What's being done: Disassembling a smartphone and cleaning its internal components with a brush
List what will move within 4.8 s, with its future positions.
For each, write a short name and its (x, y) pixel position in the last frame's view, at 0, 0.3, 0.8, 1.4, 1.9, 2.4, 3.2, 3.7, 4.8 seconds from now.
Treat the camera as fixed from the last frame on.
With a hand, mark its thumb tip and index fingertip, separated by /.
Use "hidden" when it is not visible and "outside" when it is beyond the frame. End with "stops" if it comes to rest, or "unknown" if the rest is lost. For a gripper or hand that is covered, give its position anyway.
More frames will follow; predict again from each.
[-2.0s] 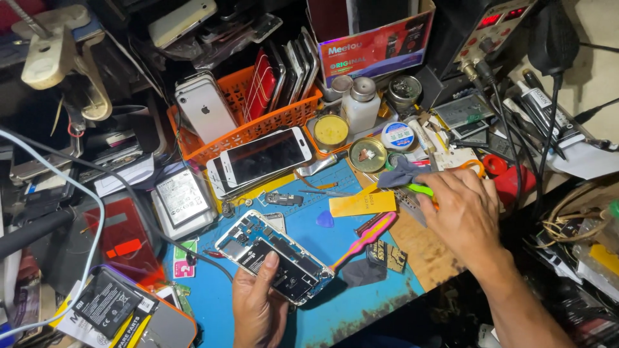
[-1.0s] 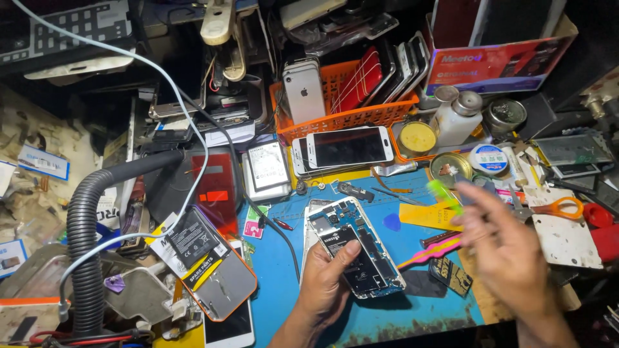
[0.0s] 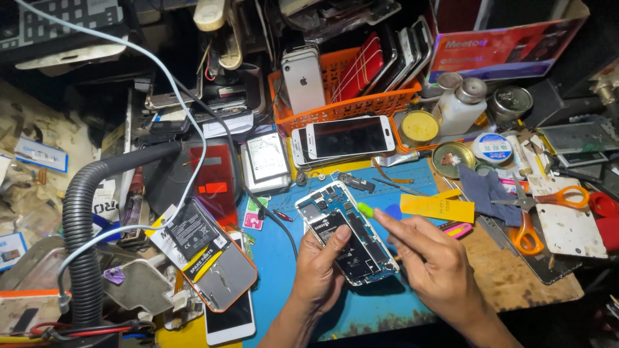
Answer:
opened smartphone with exposed battery and board: (347, 234) (333, 229) (318, 224) (321, 221) (334, 225) (330, 230) (354, 249) (381, 266) (374, 237)
green toothbrush: (395, 228) (405, 256) (413, 270) (417, 270) (413, 264) (411, 266) (443, 240) (426, 246) (479, 261)
left hand: (348, 228)/(352, 213) (333, 223)/(335, 204) (321, 219)/(323, 204) (321, 216)/(322, 202) (335, 222)/(336, 206) (332, 226)/(337, 212) (365, 259)/(355, 255) (382, 276)/(378, 267) (324, 257)/(329, 221)
right hand: (394, 240)/(376, 213) (404, 264)/(385, 238) (411, 279)/(393, 254) (417, 276)/(395, 253) (409, 269)/(392, 244) (405, 272)/(389, 250) (431, 243)/(411, 221) (418, 247)/(401, 225) (438, 248)/(440, 235)

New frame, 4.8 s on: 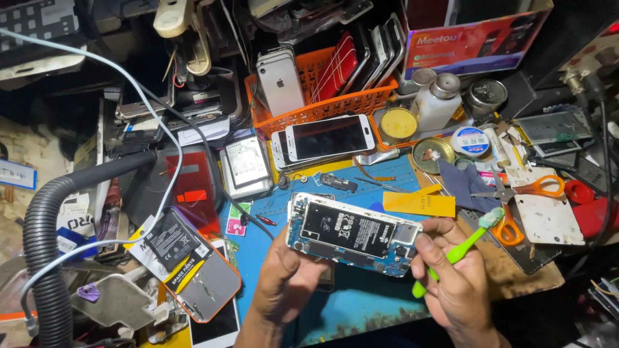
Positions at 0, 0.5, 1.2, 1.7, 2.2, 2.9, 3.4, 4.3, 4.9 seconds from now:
opened smartphone with exposed battery and board: (354, 235) (318, 233) (325, 244) (303, 220) (326, 216) (308, 203) (298, 216) (299, 230) (300, 228)
green toothbrush: (458, 252) (428, 263) (403, 258) (397, 258) (390, 237) (383, 267) (404, 242) (397, 253) (501, 107)
left hand: (302, 259)/(309, 221) (318, 239)/(318, 214) (326, 247)/(329, 230) (309, 214)/(310, 205) (332, 202)/(331, 188) (308, 193)/(306, 179) (299, 214)/(300, 197) (304, 228)/(305, 211) (304, 225)/(302, 213)
right hand: (417, 242)/(419, 229) (416, 264)/(402, 237) (391, 259)/(376, 235) (384, 258)/(367, 235) (372, 238)/(357, 227) (378, 266)/(354, 256) (388, 237)/(380, 219) (381, 249)/(370, 233) (479, 96)/(465, 78)

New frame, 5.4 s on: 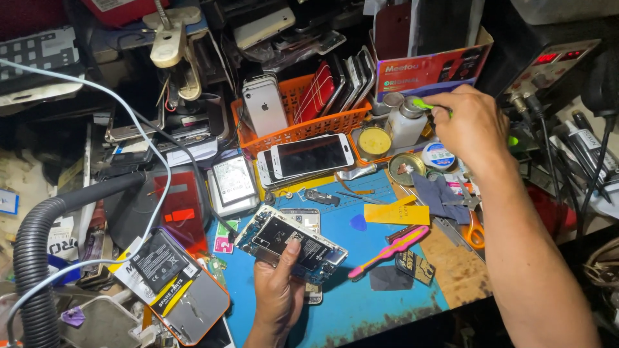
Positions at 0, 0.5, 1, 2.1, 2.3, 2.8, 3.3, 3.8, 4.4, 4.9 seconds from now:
opened smartphone with exposed battery and board: (291, 245) (295, 246) (296, 246) (296, 245) (295, 245) (291, 244) (304, 248) (309, 253) (299, 247) (289, 242)
green toothbrush: (458, 119) (390, 259) (381, 256) (381, 263) (376, 260) (381, 266) (372, 259) (367, 261) (378, 271) (385, 276)
left hand: (296, 244)/(292, 225) (298, 245)/(298, 226) (299, 246)/(300, 229) (299, 244)/(300, 225) (296, 243)/(295, 224) (296, 244)/(296, 224) (309, 247)/(309, 230) (319, 251)/(322, 238) (309, 246)/(309, 229) (289, 241)/(289, 223)
right hand: (439, 111)/(426, 100) (381, 259)/(369, 246) (371, 261)/(360, 246) (369, 264)/(357, 251) (364, 263)/(352, 249) (368, 266)/(357, 252) (362, 257)/(351, 242) (355, 256)/(346, 240) (368, 268)/(357, 253) (371, 275)/(357, 261)

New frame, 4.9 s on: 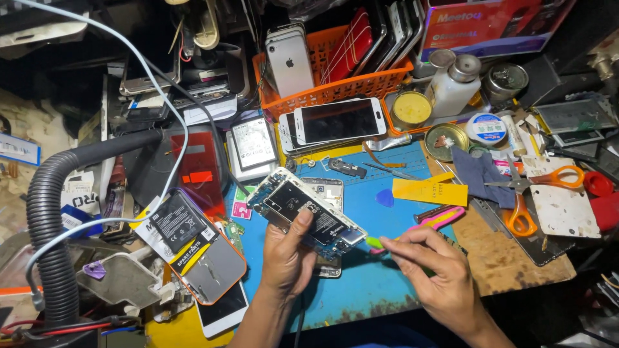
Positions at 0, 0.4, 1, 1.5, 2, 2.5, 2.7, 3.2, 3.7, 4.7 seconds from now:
opened smartphone with exposed battery and board: (307, 214) (309, 217) (315, 222) (325, 223) (327, 227) (312, 218) (320, 218) (360, 246) (328, 259) (350, 261)
green toothbrush: (412, 261) (453, 224) (453, 225) (453, 225) (453, 225) (453, 225) (453, 225) (453, 225) (453, 225) (415, 239)
gray-blue cleaning cloth: (484, 177) (484, 177) (484, 177) (502, 152) (315, 204) (354, 238) (384, 254) (388, 247) (490, 163) (490, 163)
left hand: (307, 213)/(308, 193) (309, 216)/(307, 190) (316, 219)/(312, 195) (329, 222)/(329, 200) (341, 223)/(342, 198) (324, 212)/(329, 198) (331, 217)/(336, 207) (384, 262)/(372, 265) (334, 240)/(327, 251) (363, 259)/(366, 245)
right hand: (394, 255)/(380, 239) (431, 228)/(414, 208) (550, 185)/(560, 158) (510, 152)/(518, 147) (347, 213)/(338, 188) (383, 257)/(378, 243) (414, 248)/(410, 237) (387, 232)/(377, 219) (435, 216)/(431, 198) (406, 242)/(387, 227)

